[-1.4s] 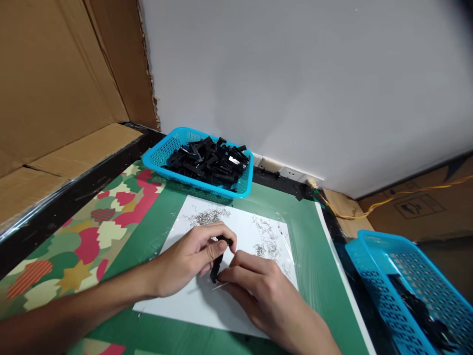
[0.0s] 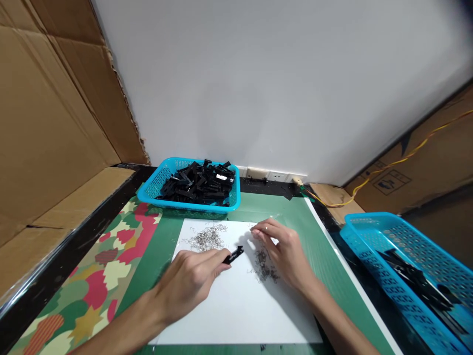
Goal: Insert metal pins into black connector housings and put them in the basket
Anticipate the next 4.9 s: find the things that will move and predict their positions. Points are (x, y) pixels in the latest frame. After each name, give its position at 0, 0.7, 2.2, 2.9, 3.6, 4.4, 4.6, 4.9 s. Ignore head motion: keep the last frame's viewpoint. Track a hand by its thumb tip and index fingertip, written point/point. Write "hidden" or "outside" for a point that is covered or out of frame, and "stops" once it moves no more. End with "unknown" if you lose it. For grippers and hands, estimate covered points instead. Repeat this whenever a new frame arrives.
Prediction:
thin metal pick tool: (256, 233) (253, 237) hidden (248, 257) (259, 232) (250, 233) stops
left hand: (224, 262)/(235, 258) (227, 272)/(236, 267) (226, 273)/(232, 266) (227, 271)/(231, 267) (226, 271)/(232, 265) (225, 270)/(230, 266) (222, 268)/(228, 267) (219, 268)/(228, 265)
right hand: (255, 228)/(251, 237) (254, 236)/(251, 244) (256, 228)/(254, 241) (246, 251)/(249, 261) (254, 236)/(249, 239) (245, 230)/(238, 239) (245, 230)/(237, 241) (245, 231)/(239, 243)

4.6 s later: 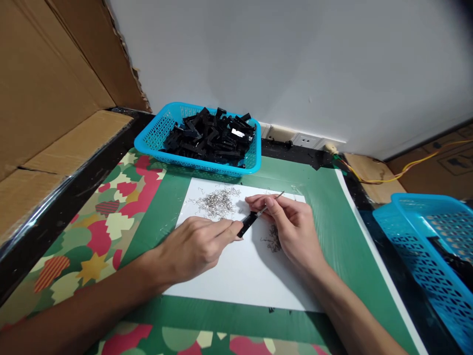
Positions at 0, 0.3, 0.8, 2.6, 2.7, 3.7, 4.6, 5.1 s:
black connector housing: hidden hidden hidden hidden hidden (237, 192) (248, 208) (251, 211)
thin metal pick tool: (271, 202) (274, 202) (269, 202) hidden hidden (270, 226) (272, 231) (269, 233)
left hand: (234, 234)/(241, 233) (230, 233)/(241, 231) (228, 232)/(243, 229) (219, 152)/(215, 145) (220, 151)/(215, 144) (230, 194)/(226, 193) (243, 216)/(255, 212) (242, 220)/(257, 219)

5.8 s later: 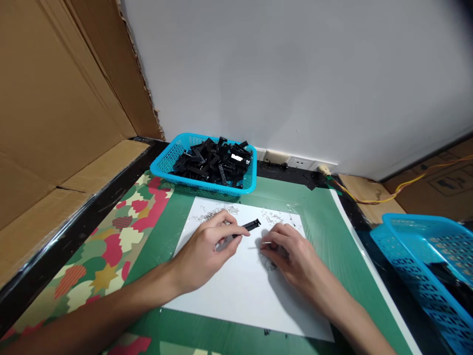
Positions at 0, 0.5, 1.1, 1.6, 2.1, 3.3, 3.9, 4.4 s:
black connector housing: (245, 229) (246, 229) (247, 242) (252, 242) (253, 240) (249, 242) (254, 246) (250, 237)
thin metal pick tool: (265, 244) (266, 242) (266, 250) (288, 290) (286, 291) (281, 278) (268, 265) (288, 269)
left hand: (238, 237)/(249, 238) (240, 238)/(250, 238) (249, 251)/(253, 253) (251, 248)/(257, 252) (248, 250)/(259, 248) (247, 247)/(254, 252) (249, 253)/(258, 260) (247, 259)/(244, 248)
right hand: (267, 246)/(262, 251) (268, 243)/(265, 249) (265, 249)/(258, 251) (266, 253)/(257, 245) (264, 257)/(257, 251) (264, 252)/(250, 240) (263, 250)/(257, 257) (270, 252)/(268, 256)

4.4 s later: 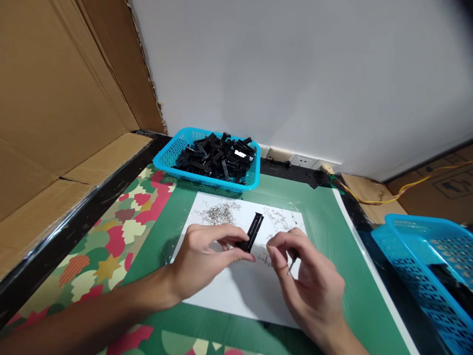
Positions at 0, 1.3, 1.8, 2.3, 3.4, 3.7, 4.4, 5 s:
black connector housing: (253, 233) (255, 238) (256, 233) (252, 242) (251, 249) (250, 252) (247, 224) (246, 215)
thin metal pick tool: (291, 264) (290, 292) (295, 254) (295, 235) (264, 229) (264, 232) (267, 245) (260, 245)
left hand: (250, 254)/(247, 243) (240, 258)/(247, 262) (251, 253)/(249, 245) (246, 245)/(252, 239) (246, 251)/(246, 259) (246, 251)/(248, 259) (237, 219)/(236, 216) (238, 230)/(247, 233)
right hand: (273, 247)/(272, 251) (264, 264)/(255, 258) (280, 252)/(264, 236) (287, 236)/(269, 230) (255, 231)/(256, 251) (256, 235)/(258, 255) (262, 252)/(269, 260) (261, 250)/(257, 255)

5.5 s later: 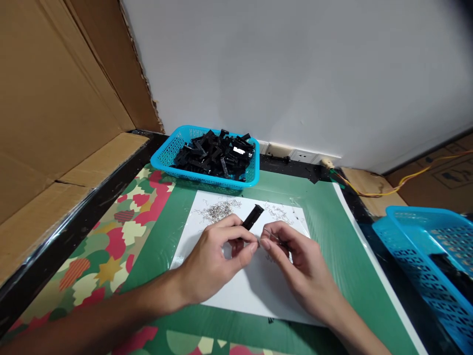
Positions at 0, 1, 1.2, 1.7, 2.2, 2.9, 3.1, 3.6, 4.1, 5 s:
black connector housing: (251, 220) (249, 216) (249, 217) (256, 240) stops
thin metal pick tool: (277, 243) (272, 238) (274, 241) (279, 230) (273, 235) (272, 240) (269, 241) (272, 241) (283, 223) (276, 221)
left hand: (255, 245)/(259, 253) (256, 242)/(258, 246) (257, 241)/(259, 244) (259, 245)/(252, 240) (260, 249)/(250, 248) stops
right hand: (265, 239)/(264, 247) (264, 239)/(261, 241) (264, 240)/(262, 246) (273, 231)/(272, 236) (271, 236)/(266, 239) (271, 240)/(262, 238) (272, 241)/(263, 239) (270, 237)/(263, 240) (283, 222)/(270, 223) (269, 216)/(264, 227)

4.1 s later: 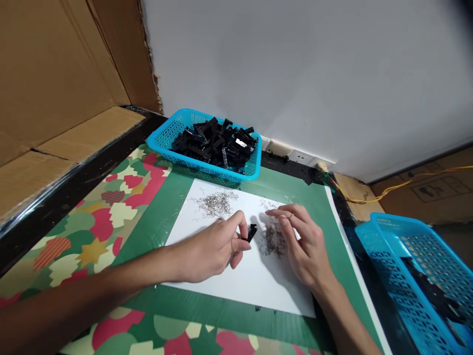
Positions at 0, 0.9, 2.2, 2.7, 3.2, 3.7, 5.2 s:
black connector housing: (251, 234) (251, 233) (251, 234) (249, 228) (226, 184) (226, 185) (239, 199)
thin metal pick tool: (279, 218) (273, 215) (269, 216) (265, 236) (245, 215) (240, 208) (261, 212)
left hand: (249, 241)/(243, 240) (246, 241)/(243, 240) (248, 247)/(243, 244) (252, 239)/(244, 237) (229, 189)/(222, 196) (233, 200)/(235, 207) (243, 222)/(246, 222)
right hand: (280, 217)/(266, 218) (267, 210)/(260, 221) (268, 217)/(261, 217) (265, 224)/(262, 229) (247, 214)/(241, 212) (246, 211)/(242, 217) (256, 216)/(258, 228)

